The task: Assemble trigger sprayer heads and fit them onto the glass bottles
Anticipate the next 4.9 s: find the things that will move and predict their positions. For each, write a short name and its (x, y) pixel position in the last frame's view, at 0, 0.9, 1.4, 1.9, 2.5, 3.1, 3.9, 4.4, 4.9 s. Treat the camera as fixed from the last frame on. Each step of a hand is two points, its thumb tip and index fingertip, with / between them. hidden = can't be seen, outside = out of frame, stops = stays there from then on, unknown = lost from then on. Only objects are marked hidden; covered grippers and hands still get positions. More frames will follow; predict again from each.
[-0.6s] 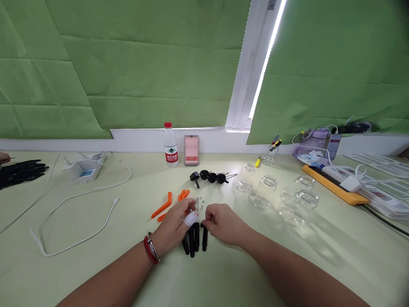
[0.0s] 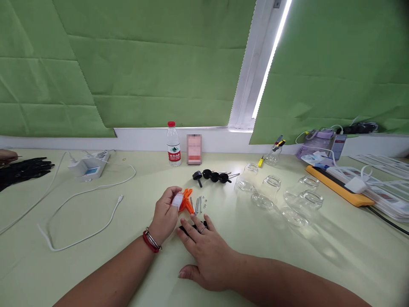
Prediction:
black sprayer head with metal nozzle: (224, 177) (224, 177) (224, 177) (224, 177) (224, 177) (224, 177) (223, 177) (221, 172) (199, 214)
orange trigger lever: hidden hidden hidden hidden hidden (185, 201) (183, 228) (213, 226) (208, 228)
black plastic tube: (206, 224) hidden hidden hidden (244, 204) stops
bunch of black plastic tubes: (190, 229) (228, 198) (228, 197) (229, 199) (237, 204) stops
left hand: (181, 194)/(183, 191) (178, 191)/(179, 189) (178, 192)/(178, 189) (179, 194)/(178, 189) (180, 198)/(180, 190) (188, 205)/(187, 195) (193, 209)/(191, 209) (203, 225)/(195, 227) unknown
right hand: (181, 274)/(177, 229) (226, 220)/(220, 199) (226, 220)/(219, 198) (226, 221)/(219, 199) (215, 231)/(208, 223) (216, 231)/(210, 222) (228, 180)/(230, 183) (228, 177)/(229, 188) (214, 223)/(213, 229)

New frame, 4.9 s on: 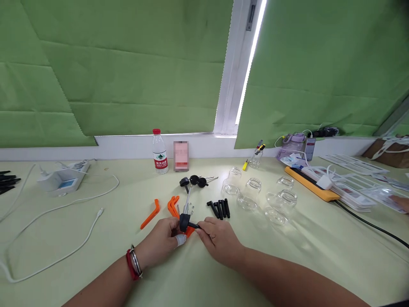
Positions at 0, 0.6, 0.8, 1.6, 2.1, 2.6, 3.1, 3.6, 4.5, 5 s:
black sprayer head with metal nozzle: (185, 222) (182, 220) (175, 217) (169, 218) (168, 223) (171, 224) (173, 227) (176, 231) (180, 252) (180, 248)
orange trigger lever: (195, 235) (189, 239) (192, 236) (210, 202) (209, 210) (210, 213) (204, 223) (199, 227) (191, 243) (193, 242)
right hand: (200, 230)/(200, 236) (195, 236)/(193, 233) (194, 240)/(190, 231) (211, 205)/(208, 200) (213, 214)/(209, 208) (216, 221)/(212, 212) (211, 230)/(208, 221) (207, 237)/(205, 229) (199, 255)/(201, 254) (200, 255)/(186, 237)

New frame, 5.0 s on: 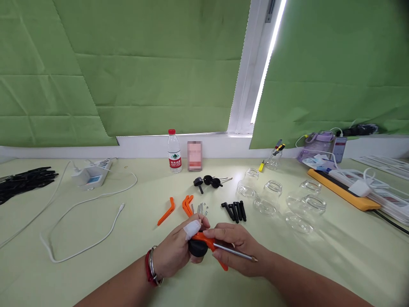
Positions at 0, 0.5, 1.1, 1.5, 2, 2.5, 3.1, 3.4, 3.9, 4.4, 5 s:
black sprayer head with metal nozzle: (198, 247) (203, 245) (180, 213) (182, 214) (183, 214) (187, 217) (195, 225) (197, 228) (197, 226) (199, 227) (200, 222)
orange trigger lever: (210, 243) (208, 235) (191, 204) (192, 204) (192, 204) (196, 209) (204, 217) (206, 220) (194, 219) (194, 223) (201, 213)
long metal screw: hidden hidden hidden (202, 217) (202, 224) (209, 238) (201, 219) (198, 209) (192, 210) stops
left hand: (201, 219)/(208, 230) (199, 217)/(215, 245) (178, 198)/(184, 213) (178, 198)/(184, 215) (180, 198)/(186, 216) (186, 202)/(191, 218) (192, 205)/(202, 219) (194, 207)/(201, 224) (192, 207)/(200, 223) (193, 208)/(205, 216) (206, 226)/(209, 224)
right hand: (217, 257)/(203, 237) (221, 251)/(206, 232) (213, 226)/(201, 218) (213, 233)/(199, 225) (209, 246)/(199, 244) (207, 268)/(205, 273) (210, 212)/(203, 212) (202, 203)/(196, 202) (200, 216)/(192, 216) (205, 232)/(191, 227) (218, 209)/(212, 206)

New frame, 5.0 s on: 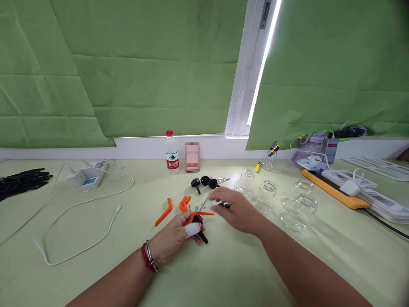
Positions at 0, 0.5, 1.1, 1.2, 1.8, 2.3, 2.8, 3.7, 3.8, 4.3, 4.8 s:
black sprayer head with metal nozzle: (197, 222) (192, 213) (191, 211) (190, 211) (191, 212) (191, 215) (190, 215) (191, 217) (191, 216) (191, 215) (200, 212)
orange trigger lever: (199, 213) (193, 204) (191, 202) (190, 201) (194, 202) (192, 203) (192, 203) (193, 206) (192, 205) (188, 212) hidden
black plastic tube: (240, 211) (240, 211) (241, 204) (233, 208) (215, 226) (214, 226) (212, 228) (207, 230) (206, 231) (208, 242) (211, 246)
long metal screw: (190, 210) (196, 225) (195, 226) (195, 225) (197, 227) hidden hidden hidden hidden hidden (205, 224)
left hand: (203, 226)/(206, 224) (195, 212)/(198, 210) (195, 211)/(197, 210) (194, 210)/(197, 209) (196, 213)/(199, 210) (202, 226)/(200, 215) (202, 227)/(198, 217) (202, 228)/(199, 215) (200, 227)/(199, 212) (208, 245)/(194, 203) (220, 267)/(203, 201)
right hand: (215, 208)/(210, 206) (241, 208)/(244, 215) (240, 206)/(241, 207) (234, 210)/(235, 211) (215, 229)/(210, 229) (216, 228)/(208, 226) (214, 231)/(206, 226) (212, 235)/(199, 225) (211, 237)/(199, 225) (207, 241)/(198, 229) (210, 239)/(201, 231)

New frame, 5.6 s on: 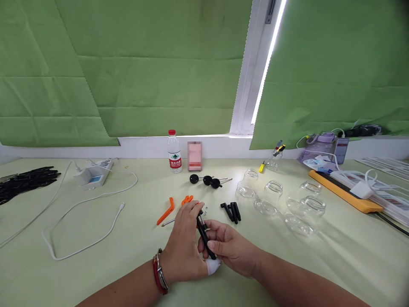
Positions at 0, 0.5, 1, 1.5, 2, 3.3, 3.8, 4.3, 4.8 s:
black sprayer head with metal nozzle: (199, 214) (190, 224) (195, 242) (196, 245) (196, 247) stops
orange trigger lever: hidden (180, 233) (177, 254) (179, 257) stops
black plastic tube: (208, 244) (194, 237) (193, 232) hidden hidden hidden hidden hidden hidden
long metal screw: (203, 223) hidden hidden hidden (201, 236) hidden hidden hidden hidden
small metal nut: hidden (206, 212) (204, 216) (205, 221) (203, 232) hidden hidden hidden hidden
left hand: (210, 253)/(206, 205) (200, 250)/(195, 205) (194, 225)/(203, 219) (197, 229)/(206, 223) (201, 233)/(207, 229) (202, 236)/(208, 229) stops
right hand: (210, 245)/(198, 229) (214, 219)/(209, 214) (208, 216)/(204, 220) (207, 221)/(205, 222) (202, 237)/(200, 237) (201, 243)/(200, 241) stops

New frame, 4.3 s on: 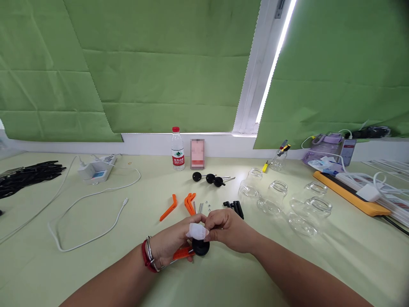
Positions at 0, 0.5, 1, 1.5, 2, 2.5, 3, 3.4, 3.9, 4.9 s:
left hand: (206, 235)/(212, 226) (207, 235)/(213, 227) (206, 234)/(210, 229) (203, 228)/(211, 224) (203, 228)/(211, 225) (203, 227)/(211, 225) (204, 227)/(210, 226) (203, 227)/(211, 226) (203, 227)/(210, 225) (202, 221)/(208, 228)
right hand: (203, 240)/(201, 237) (204, 242)/(203, 239) (203, 244)/(204, 238) (205, 241)/(206, 233) (205, 242)/(207, 233) (205, 242)/(210, 233) (204, 243)/(208, 233) (203, 243)/(208, 233) (203, 243)/(209, 234) (202, 240)/(205, 232)

